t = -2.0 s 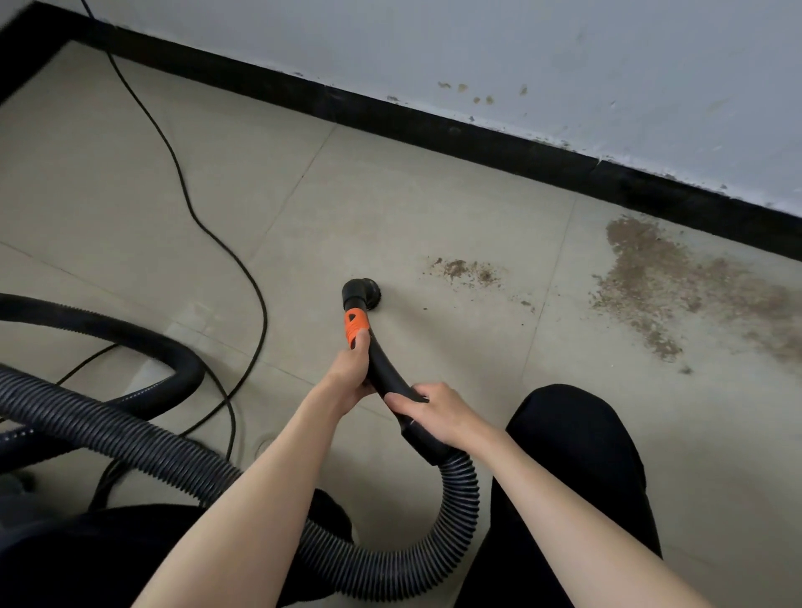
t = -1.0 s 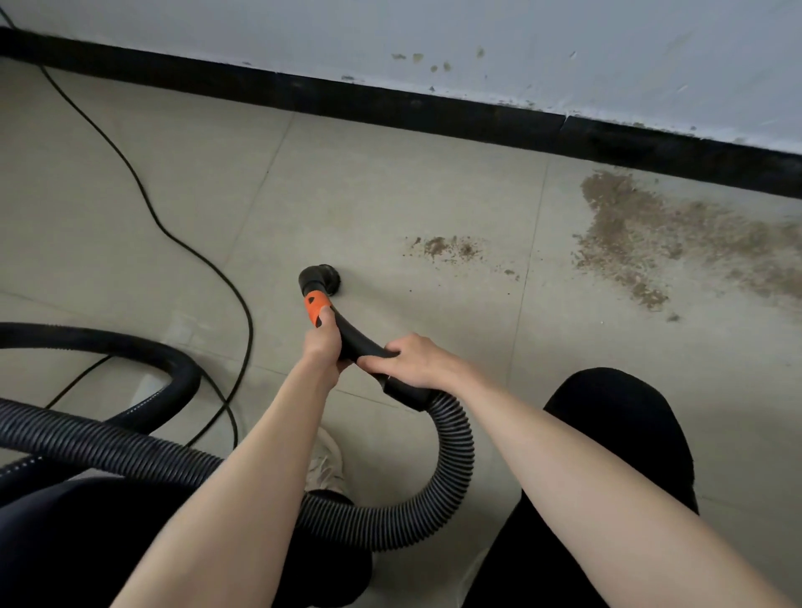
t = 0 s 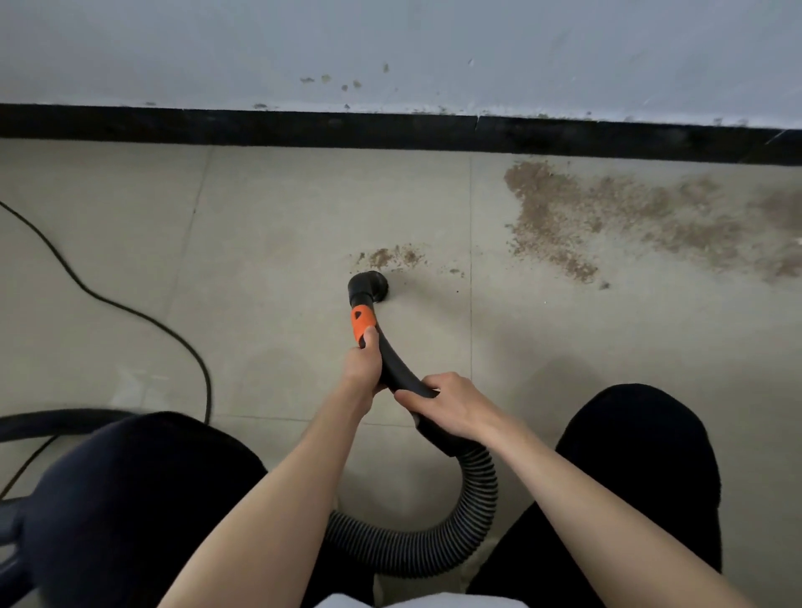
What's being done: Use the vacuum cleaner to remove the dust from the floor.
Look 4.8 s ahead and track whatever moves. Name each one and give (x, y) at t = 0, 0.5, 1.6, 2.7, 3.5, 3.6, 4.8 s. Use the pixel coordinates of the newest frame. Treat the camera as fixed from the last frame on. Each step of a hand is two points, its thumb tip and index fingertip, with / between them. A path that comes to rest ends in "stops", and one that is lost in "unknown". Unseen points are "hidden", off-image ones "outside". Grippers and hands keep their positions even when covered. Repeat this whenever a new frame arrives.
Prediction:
black vacuum hose wand with orange collar and round brush: (392, 367) (371, 330) (435, 336) (447, 365) (465, 361) (467, 330) (511, 192)
left hand: (371, 327)/(379, 350) (351, 292)/(359, 313) (431, 291)/(431, 316) (442, 317)/(439, 339) (460, 311)/(452, 335) (463, 279)/(454, 302) (501, 144)/(494, 178)
right hand: (395, 391)/(418, 411) (370, 348)/(392, 369) (426, 353)/(436, 379) (438, 385)/(448, 412) (457, 380)/(469, 407) (459, 347)/(471, 376) (512, 197)/(518, 234)

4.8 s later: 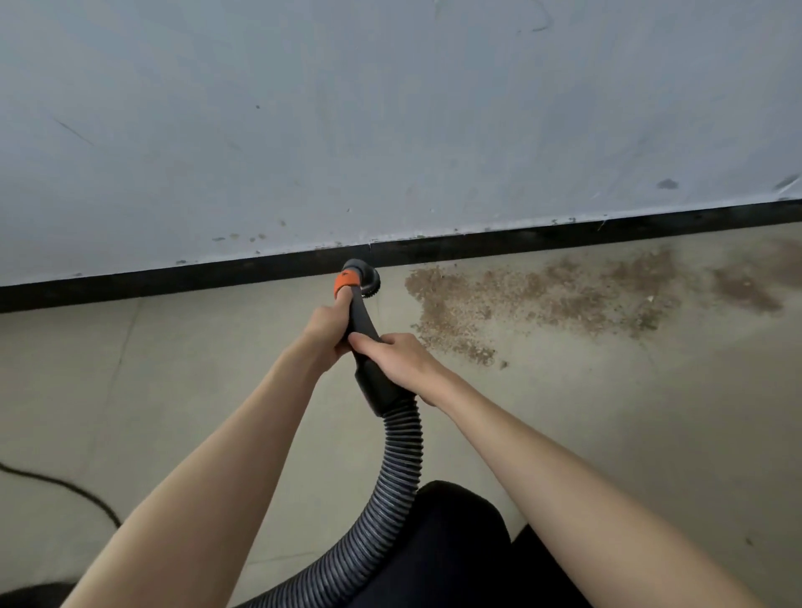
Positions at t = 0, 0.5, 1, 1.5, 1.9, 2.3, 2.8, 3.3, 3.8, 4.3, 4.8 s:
black vacuum hose wand with orange collar and round brush: (361, 323) (358, 397) (386, 420) (407, 442) (433, 488) (463, 463) (449, 488) (464, 517) (479, 558) (423, 582) (428, 596)
left hand: (351, 286)/(357, 308) (349, 361)/(354, 386) (376, 380)/(378, 404) (392, 405)/(390, 431) (409, 447)/(414, 476) (442, 422)/(441, 445) (453, 448)/(448, 470) (481, 511)/(475, 516) (501, 560)/(497, 555) (443, 560)/(436, 573) (433, 552)/(430, 580)
right hand: (349, 335)/(363, 361) (346, 411)/(362, 428) (378, 434)/(392, 451) (414, 460)/(418, 477) (445, 511)/(452, 527) (464, 484)/(478, 503) (491, 462)/(487, 474) (476, 447)/(480, 457) (506, 488)/(503, 493) (433, 501)/(438, 504) (429, 505)/(432, 509)

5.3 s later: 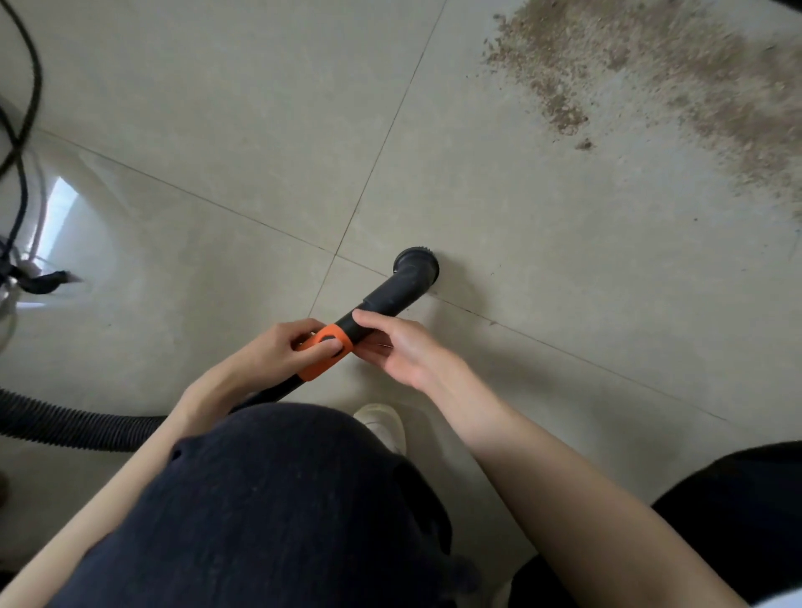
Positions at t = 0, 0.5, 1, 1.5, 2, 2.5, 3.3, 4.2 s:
black vacuum hose wand with orange collar and round brush: (286, 382) (342, 362) (400, 267) (437, 73) (499, 60) (510, 139) (599, 121) outside
left hand: (340, 342)/(336, 345) (400, 323)/(387, 336) (417, 267)/(404, 282) (435, 18)/(447, 77) (491, 4)/(500, 49) (493, 72)/(488, 113) (588, 72)/(566, 111) outside
right hand: (349, 318)/(351, 319) (415, 305)/(418, 307) (480, 212)/(482, 220) (436, 127)/(418, 152) (493, 151)/(510, 126) (517, 192)/(532, 181) (629, 178)/(653, 169) (594, 41)/(618, 36)

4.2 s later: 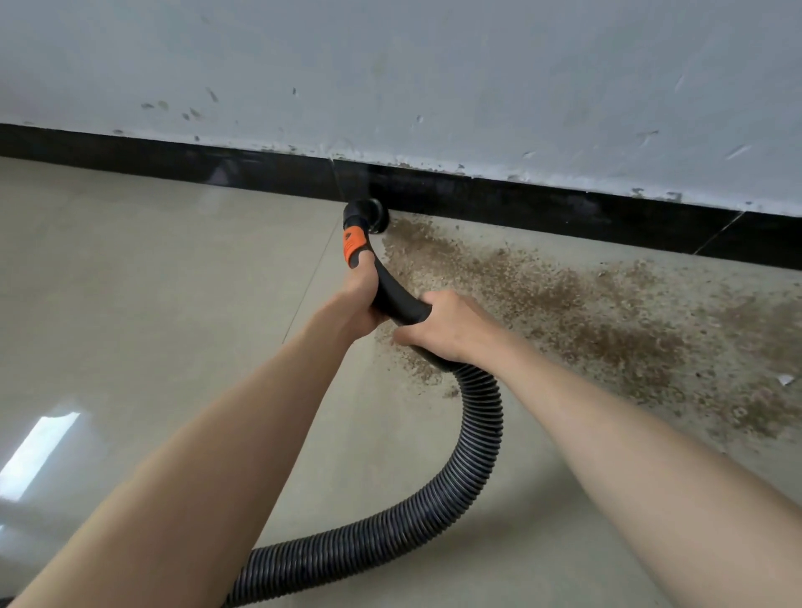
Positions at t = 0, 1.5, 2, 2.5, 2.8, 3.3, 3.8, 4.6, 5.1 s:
black vacuum hose wand with orange collar and round brush: (390, 293) (555, 339) (564, 350) (462, 320) (385, 321) (405, 321) (464, 323) (372, 333) (386, 340)
left hand: (375, 250)/(384, 279) (537, 288)/(530, 311) (543, 290)/(538, 315) (442, 262)/(439, 287) (365, 270)/(373, 286) (389, 270)/(397, 291) (449, 264)/(448, 291) (359, 272)/(367, 299) (375, 279)/(384, 312)
right hand: (391, 338)/(414, 329) (566, 396)/(592, 390) (569, 404)/(596, 402) (460, 373)/(480, 364) (379, 372)/(403, 359) (400, 369)/(425, 359) (455, 368)/(483, 366) (361, 391)/(390, 375) (377, 397)/(402, 382)

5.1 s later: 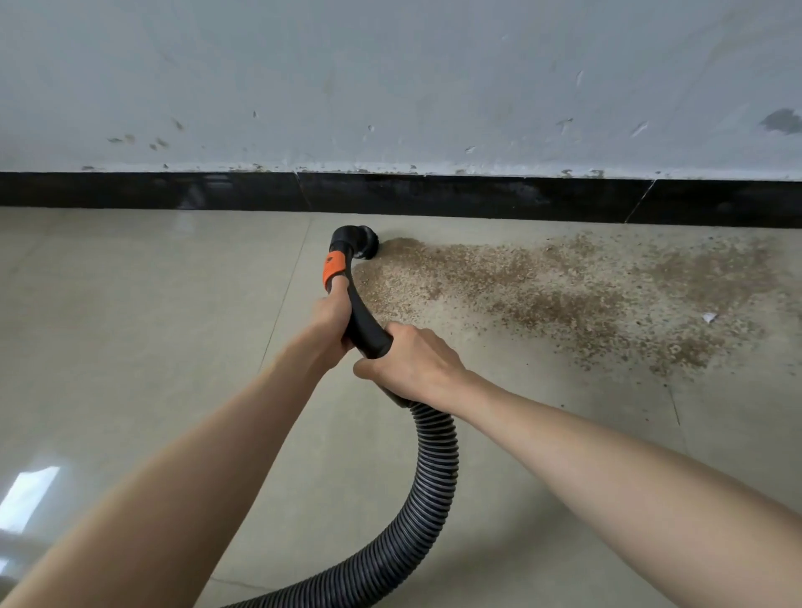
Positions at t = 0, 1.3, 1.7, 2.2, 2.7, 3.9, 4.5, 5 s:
black vacuum hose wand with orange collar and round brush: (361, 321) (524, 336) (581, 331) (541, 314) (561, 316) (610, 294) (359, 311) (342, 337)
left hand: (346, 270)/(358, 300) (508, 295)/(518, 321) (566, 285)/(569, 313) (523, 262)/(525, 291) (550, 265)/(536, 294) (620, 248)/(621, 280) (345, 258)/(365, 290) (325, 294)/(349, 319)
right hand: (357, 365)/(378, 352) (529, 366)/(550, 392) (583, 355)/(608, 383) (550, 336)/(580, 358) (568, 331)/(587, 366) (606, 299)/(594, 333) (346, 330)/(368, 360) (330, 352)/(358, 386)

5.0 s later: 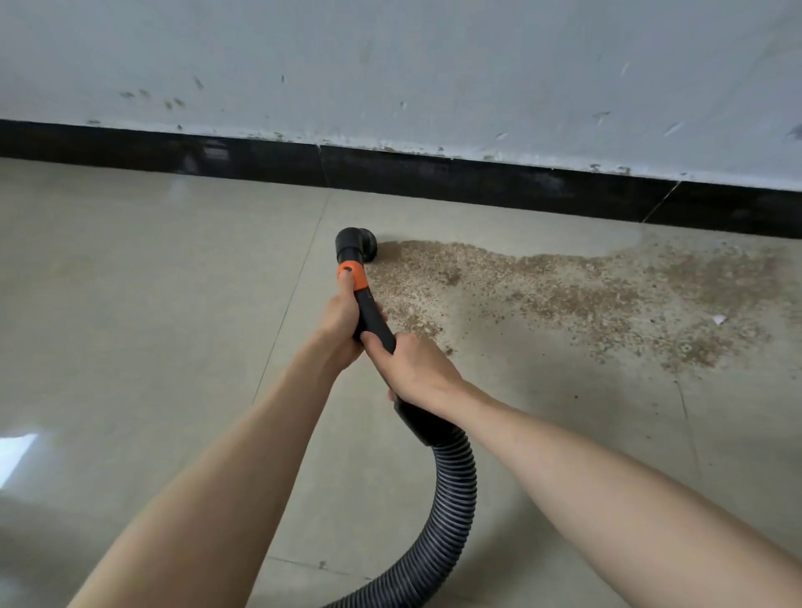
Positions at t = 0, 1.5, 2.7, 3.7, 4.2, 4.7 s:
black vacuum hose wand with orange collar and round brush: (370, 315) (540, 338) (612, 297) (638, 341) (636, 365) (646, 383)
left hand: (352, 270)/(375, 298) (529, 287)/(549, 320) (606, 254)/(614, 285) (641, 296)/(643, 326) (648, 322)/(639, 355) (659, 336)/(651, 370)
right hand: (360, 328)/(385, 365) (540, 352)/(554, 387) (601, 307)/(602, 343) (626, 348)/(627, 393) (627, 373)/(622, 418) (639, 391)/(626, 438)

